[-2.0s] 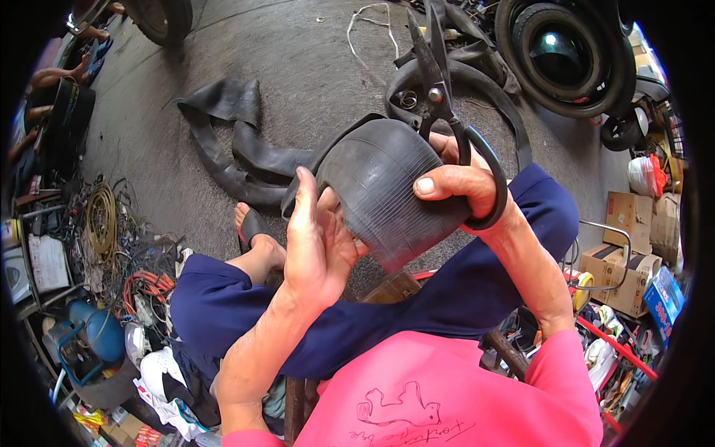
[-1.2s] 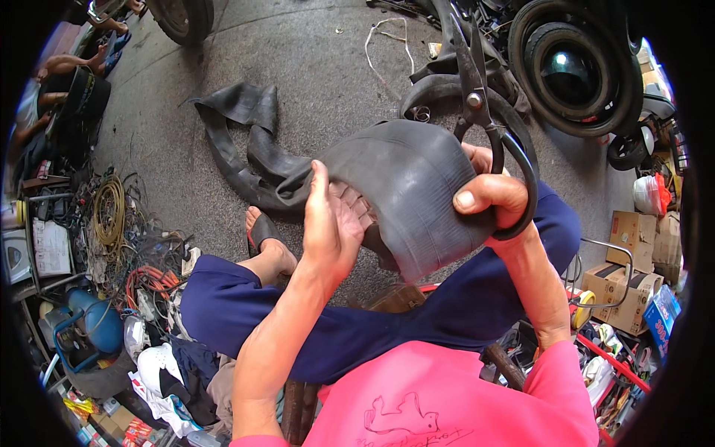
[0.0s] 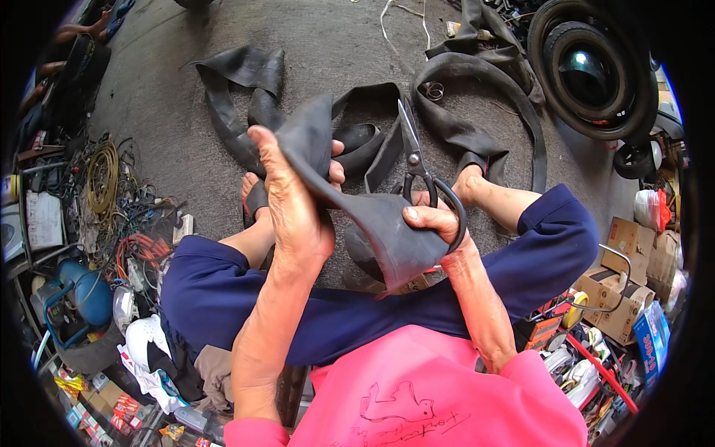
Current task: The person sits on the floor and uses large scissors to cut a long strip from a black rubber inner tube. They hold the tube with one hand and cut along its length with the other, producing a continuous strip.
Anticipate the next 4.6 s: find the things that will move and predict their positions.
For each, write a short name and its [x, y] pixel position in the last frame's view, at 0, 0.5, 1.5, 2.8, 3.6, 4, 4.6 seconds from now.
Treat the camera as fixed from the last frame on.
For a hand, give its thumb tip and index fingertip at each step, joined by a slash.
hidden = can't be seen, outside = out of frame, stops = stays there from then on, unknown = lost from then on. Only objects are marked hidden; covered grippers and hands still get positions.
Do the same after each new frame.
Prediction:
large black scissors: [414, 162] [405, 197] [400, 214] [420, 200] [374, 204] [436, 182] [361, 82]
black rubber inner tube: [341, 198] [329, 162] [313, 252] [323, 229] [293, 216] [343, 222] [281, 136]
left hand: [243, 132]/[321, 132] [294, 107]/[303, 145] [253, 157]/[248, 140] [266, 184]/[337, 155] [205, 197]/[277, 134] [193, 157]/[299, 96] [163, 114]/[226, 73]
right hand: [401, 209]/[381, 207] [349, 221]/[385, 179] [381, 280]/[372, 268] [386, 251]/[377, 253] [355, 249]/[368, 225] [416, 242]/[429, 220] [349, 127]/[358, 113]

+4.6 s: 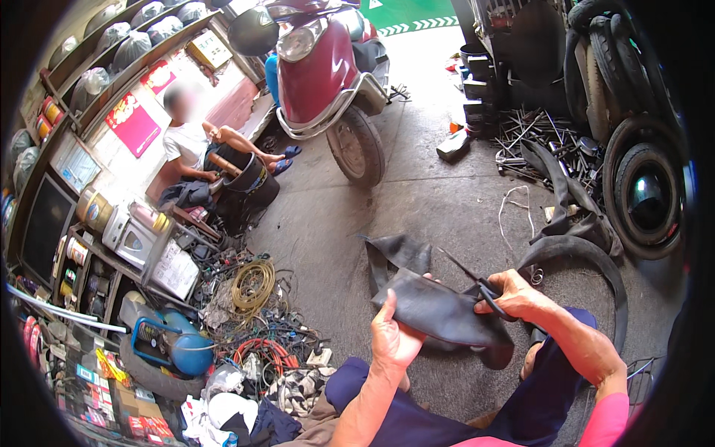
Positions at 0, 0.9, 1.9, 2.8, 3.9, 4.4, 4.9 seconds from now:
large black scissors: [483, 286] [502, 298] [480, 352] [553, 242] [566, 338] [584, 335] [601, 317]
black rubber inner tube: [441, 313] [468, 319] [482, 367] [504, 313] [504, 373] [498, 368] [508, 365]
left hand: [389, 288]/[420, 276] [419, 297]/[445, 294] [456, 376]/[475, 329] [502, 370]/[504, 347] [475, 328]/[514, 334] [493, 357]/[507, 349] [483, 393]/[491, 395]
right hand: [474, 311]/[480, 303] [512, 317]/[513, 301] [483, 378]/[496, 353] [522, 248]/[530, 242] [531, 375]/[544, 358] [540, 374]/[558, 356] [553, 352]/[567, 340]

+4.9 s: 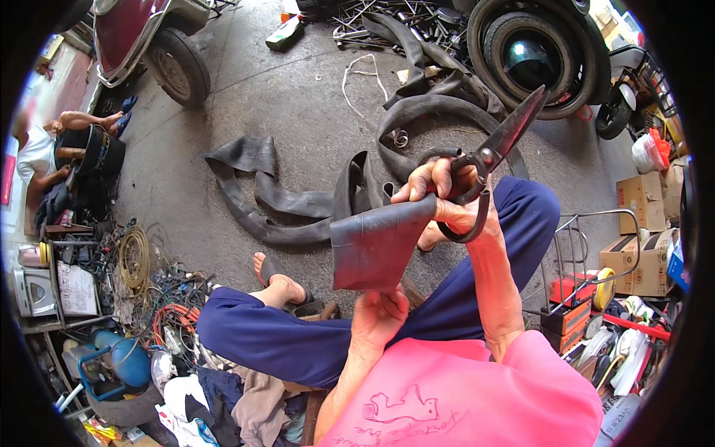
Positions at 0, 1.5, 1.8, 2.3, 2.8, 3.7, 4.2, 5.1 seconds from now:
large black scissors: [487, 155] [560, 167] [524, 180] [375, 220] [383, 235] [386, 286] [403, 295] [410, 257]
black rubber inner tube: [378, 240] [401, 245] [327, 241] [324, 247] [323, 266] [291, 282] [295, 308] [317, 326]
left hand: [370, 279]/[381, 279] [339, 230]/[348, 219] [235, 207]/[251, 190] [321, 253]/[319, 228] [286, 248]/[311, 223] [226, 275]/[261, 228] [219, 273]/[255, 238] [277, 336]/[255, 275]
right hand: [425, 211]/[443, 193] [521, 208]/[520, 223] [482, 217]/[482, 231] [360, 252]/[369, 239] [358, 276]/[364, 266] [360, 324]/[374, 310] [372, 334]/[385, 314] [394, 306]/[409, 299]

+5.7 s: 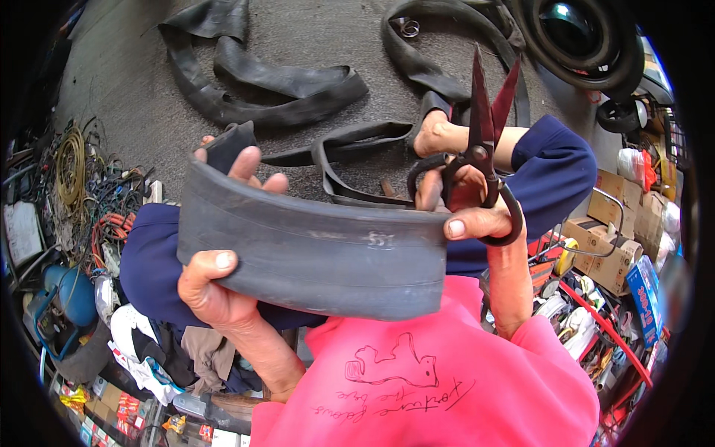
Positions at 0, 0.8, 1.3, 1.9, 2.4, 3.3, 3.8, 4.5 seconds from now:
large black scissors: [481, 155] [380, 134] [316, 156] [396, 85] [421, 97] [419, 156] [464, 185] [456, 205]
black rubber inner tube: [313, 248] [200, 264] [240, 285] [211, 261] [219, 256] [312, 234] [329, 225] [299, 240]
left hand: [221, 261]/[206, 151] [195, 388]/[166, 228] [264, 438]/[184, 271] [201, 422]/[136, 277] [109, 314]/[139, 195] [215, 203]/[326, 166] [308, 229]/[297, 130] [306, 267]/[290, 138]
right hand: [449, 233]/[423, 199] [351, 148]/[359, 165] [288, 172]/[298, 180] [343, 130]/[359, 116] [380, 124]/[394, 123] [358, 221]/[359, 189] [415, 236]/[437, 226] [405, 265]/[437, 241]

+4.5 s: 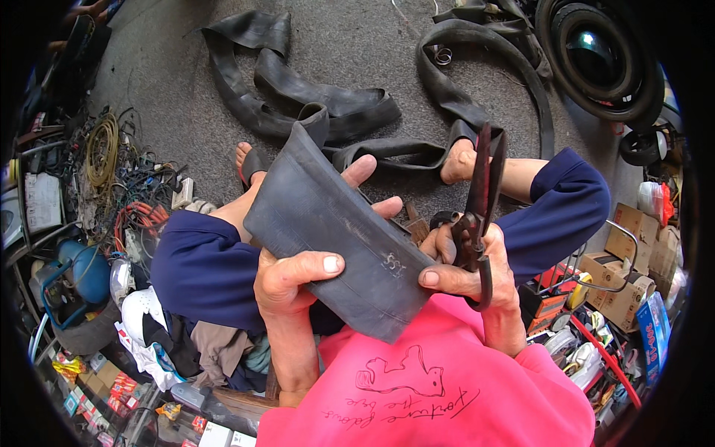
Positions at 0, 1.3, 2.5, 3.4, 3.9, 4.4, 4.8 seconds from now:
large black scissors: [475, 229] [437, 191] [446, 158] [456, 153] [479, 174] [492, 218] [518, 231]
black rubber inner tube: [335, 240] [322, 217] [332, 229] [323, 206] [369, 198] [392, 229] [376, 220]
left hand: [340, 262]/[339, 151] [321, 261]/[326, 168] [328, 276]/[336, 185] [344, 273]/[343, 191] [384, 253]/[379, 190] [318, 150]/[367, 133] [327, 200]/[325, 120]
right hand: [423, 276]/[454, 259] [380, 252]/[396, 227] [403, 231]/[418, 227] [395, 207]/[425, 194] [431, 182]/[436, 164] [440, 254]/[453, 236] [470, 240]/[482, 231]

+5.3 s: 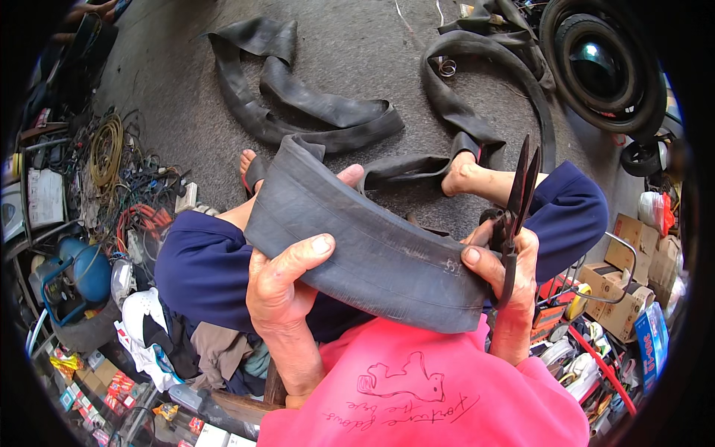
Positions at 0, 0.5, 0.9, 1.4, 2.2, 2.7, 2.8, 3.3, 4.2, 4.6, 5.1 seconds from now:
large black scissors: [512, 226] [442, 258] [447, 220] [436, 211] [440, 191] [427, 200] [431, 196] [441, 186] [444, 195] [446, 191] [438, 191]
black rubber inner tube: [357, 244] [327, 233] [329, 232] [338, 240] [345, 249] [335, 250] [336, 250] [345, 245] [341, 244] [343, 245] [341, 238]
left hand: [324, 245]/[324, 170] [258, 158]/[310, 147] [290, 200]/[318, 161] [319, 243]/[337, 183] [338, 282]/[332, 231] [274, 255]/[311, 225] [274, 254]/[314, 221] [282, 254]/[325, 223] [281, 248]/[325, 217] [282, 249]/[324, 216] [282, 251]/[317, 212]
right hand: [461, 251]/[470, 247] [397, 294]/[410, 276] [397, 263]/[400, 260] [388, 264]/[389, 261] [387, 246]/[389, 246] [383, 257]/[385, 240] [384, 258]/[385, 241] [390, 252]/[392, 237] [393, 267]/[396, 241] [395, 264]/[397, 243] [392, 257]/[395, 239]

